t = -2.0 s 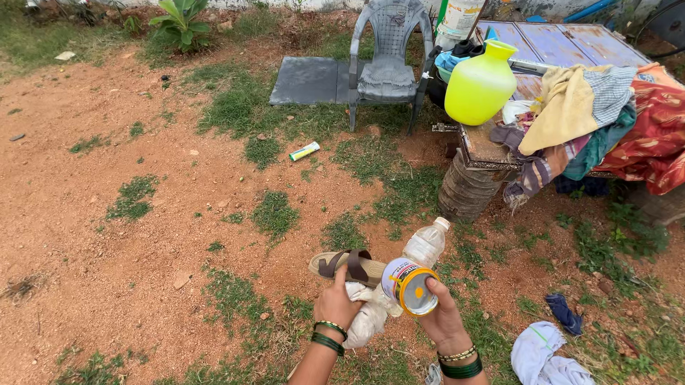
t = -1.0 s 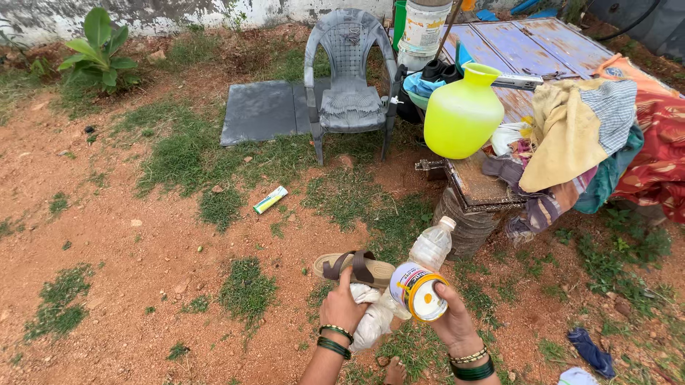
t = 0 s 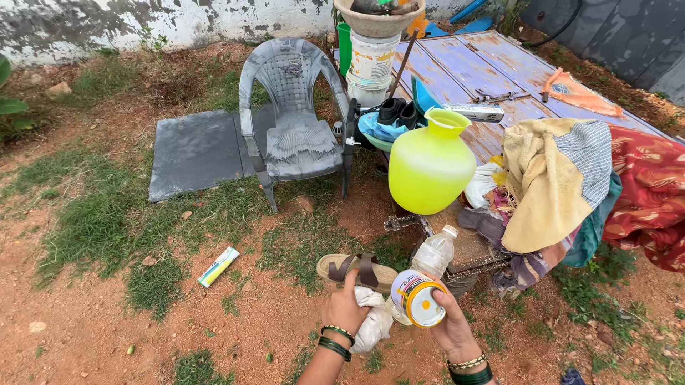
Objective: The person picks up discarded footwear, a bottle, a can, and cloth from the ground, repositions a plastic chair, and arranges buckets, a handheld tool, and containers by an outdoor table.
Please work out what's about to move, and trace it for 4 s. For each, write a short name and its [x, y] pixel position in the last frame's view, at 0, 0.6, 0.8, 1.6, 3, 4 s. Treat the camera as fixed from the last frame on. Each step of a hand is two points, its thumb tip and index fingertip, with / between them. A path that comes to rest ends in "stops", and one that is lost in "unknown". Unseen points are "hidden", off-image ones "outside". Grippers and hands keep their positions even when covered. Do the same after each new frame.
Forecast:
brown strapped sandal: [358, 272] [354, 232] [368, 227] [434, 230] [423, 189] [351, 146]
clear plastic bottle: [431, 258] [422, 233] [441, 239] [489, 257] [477, 226] [454, 220]
small white and yellow can: [418, 297] [402, 261] [419, 259] [470, 262] [439, 224] [359, 165]
crumpled white cloth: [372, 320] [357, 273] [369, 266] [430, 263] [409, 220] [332, 177]
left hand: [370, 305]/[355, 268] [359, 263]/[353, 232] [368, 259]/[366, 227] [430, 256]/[436, 232] [413, 213]/[427, 193] [328, 177]/[334, 162]
right hand: [437, 292]/[421, 274] [418, 256]/[411, 248] [435, 255]/[428, 249] [484, 260]/[478, 258] [453, 216]/[447, 212] [366, 157]/[367, 155]

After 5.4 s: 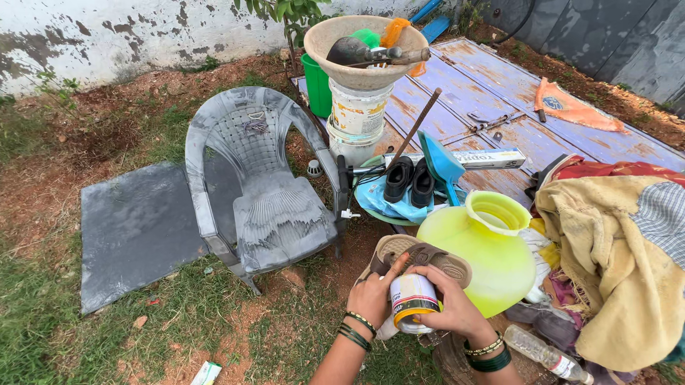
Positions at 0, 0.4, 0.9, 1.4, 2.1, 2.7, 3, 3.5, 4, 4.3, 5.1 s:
brown strapped sandal: [425, 260] [381, 254] [368, 262] [368, 228] [357, 173] [341, 131] [341, 136] [357, 149] [388, 176] [399, 194] [428, 182]
brown strapped sandal: [374, 267] [353, 257] [330, 244] [332, 215] [323, 168] [311, 128] [309, 129] [325, 146] [353, 163] [368, 173] [399, 186]
small white and yellow can: [414, 303] [403, 301] [402, 239] [396, 205] [377, 132] [349, 54] [341, 50] stops
crumpled white cloth: [386, 327] [369, 294] [344, 287] [347, 252] [341, 198] [326, 155] [324, 155] [336, 166] [361, 187] [372, 200] [400, 220]
left hand: [387, 291]/[406, 255] [363, 279]/[358, 255] [343, 277]/[343, 253] [343, 241]/[347, 220] [338, 191]/[336, 168] [323, 148]/[321, 126] [322, 150]/[322, 131] [330, 161]/[339, 145] [355, 181]/[366, 162] [366, 194]/[383, 178] [391, 213]/[410, 186]
right hand: [417, 317]/[409, 274] [411, 310]/[400, 271] [425, 232]/[419, 225] [417, 202]/[407, 198] [380, 143]/[394, 128] [350, 87]/[355, 51] [337, 90]/[353, 64] [356, 165]/[359, 151] [394, 183]/[391, 169] [406, 196]/[402, 193] [436, 176]/[450, 178]

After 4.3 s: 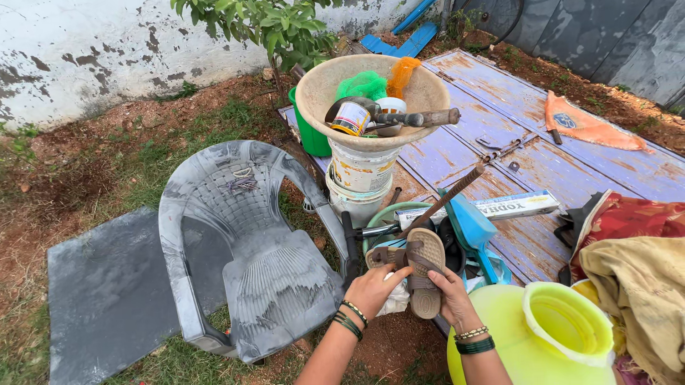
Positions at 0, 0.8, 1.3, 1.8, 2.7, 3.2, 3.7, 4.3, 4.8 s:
brown strapped sandal: [425, 273] [455, 250] [465, 266] [466, 262] [468, 269] [474, 275] [472, 284] stops
brown strapped sandal: [387, 258] [422, 253] [433, 251] [434, 253] [429, 258] stops
crumpled white cloth: [397, 295] [427, 298] [429, 301] [433, 301] [441, 302] [443, 305] [452, 307] [480, 347] outside
left hand: [388, 285]/[409, 267] [413, 287]/[434, 256] [416, 290]/[435, 258] [421, 293]/[439, 268] [431, 294]/[443, 271] [434, 296]/[445, 273] [443, 295]/[442, 277] [485, 359]/[475, 305] outside
right hand: [432, 274]/[425, 265] [464, 243]/[479, 241] [466, 268]/[479, 263] [449, 268]/[473, 257] [457, 280]/[476, 273] [456, 281]/[486, 274] [443, 312]/[473, 296] [478, 348]/[496, 331] outside

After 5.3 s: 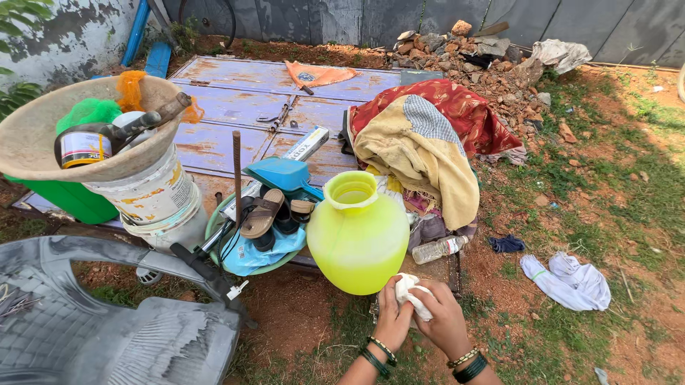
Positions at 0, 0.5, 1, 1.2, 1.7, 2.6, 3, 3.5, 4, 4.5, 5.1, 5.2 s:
clear plastic bottle: [439, 249] [439, 249] [439, 249] [439, 249] [439, 249] [439, 249] [439, 249] [442, 248] [434, 259] [449, 249] [438, 168] [418, 149]
crumpled white cloth: [413, 296] outside hidden hidden hidden hidden hidden hidden hidden hidden hidden hidden
left hand: [408, 302]/[399, 277] [499, 331]/[493, 311] [401, 262]/[390, 248] [376, 243]/[363, 230] [340, 214]/[317, 205] [361, 217]/[331, 208] [422, 218]/[395, 198] [443, 262]/[429, 237] [423, 275]/[416, 252] [442, 273]/[429, 252] [430, 209]/[411, 181] [412, 202]/[393, 175]
right hand: [416, 309]/[414, 290] [611, 282]/[614, 277] [426, 263]/[428, 239] [402, 255]/[400, 233] [350, 219]/[349, 190] [370, 226]/[366, 199] [419, 223]/[420, 197] [444, 256]/[443, 234] [449, 262]/[440, 241] [453, 256]/[453, 228] [423, 179]/[444, 147] [410, 159]/[432, 133]

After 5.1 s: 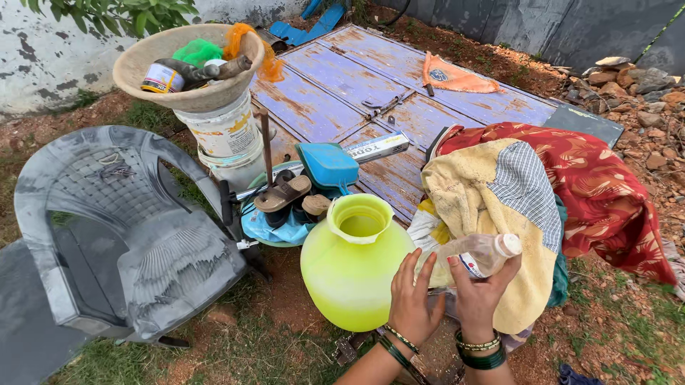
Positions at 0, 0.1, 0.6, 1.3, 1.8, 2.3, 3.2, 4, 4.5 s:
clear plastic bottle: [471, 259] [450, 223] [384, 217] hidden hidden hidden hidden hidden hidden
left hand: [442, 299]/[432, 254] [419, 278]/[407, 236] [379, 240]/[363, 205] [385, 237]/[373, 212] [382, 237]/[372, 211] [369, 236]/[367, 206] [368, 266]/[346, 239] [327, 290]/[316, 258] [218, 280]/[189, 255]
right hand: [448, 260]/[503, 236] [437, 228]/[491, 211] [370, 216]/[382, 193] [377, 220]/[376, 211] [376, 216]/[376, 214] [369, 212]/[371, 206] [366, 255]/[387, 232] [327, 271]/[352, 251] [233, 265]/[256, 238]

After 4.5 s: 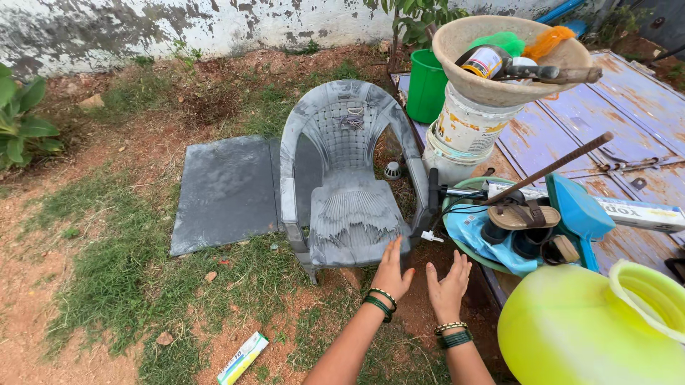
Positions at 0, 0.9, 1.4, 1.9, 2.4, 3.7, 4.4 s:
left hand: [412, 271]/[397, 236] [345, 216]/[323, 192] [320, 198]/[298, 178] [291, 183]/[273, 160] [283, 180]/[272, 155] [318, 137]/[322, 108] [310, 144]/[320, 118]
right hand: [429, 265]/[458, 251] [359, 206]/[379, 187] [334, 190]/[355, 170] [303, 167]/[325, 149] [298, 157]/[323, 143] [319, 141]/[343, 135] [304, 139]/[326, 133]

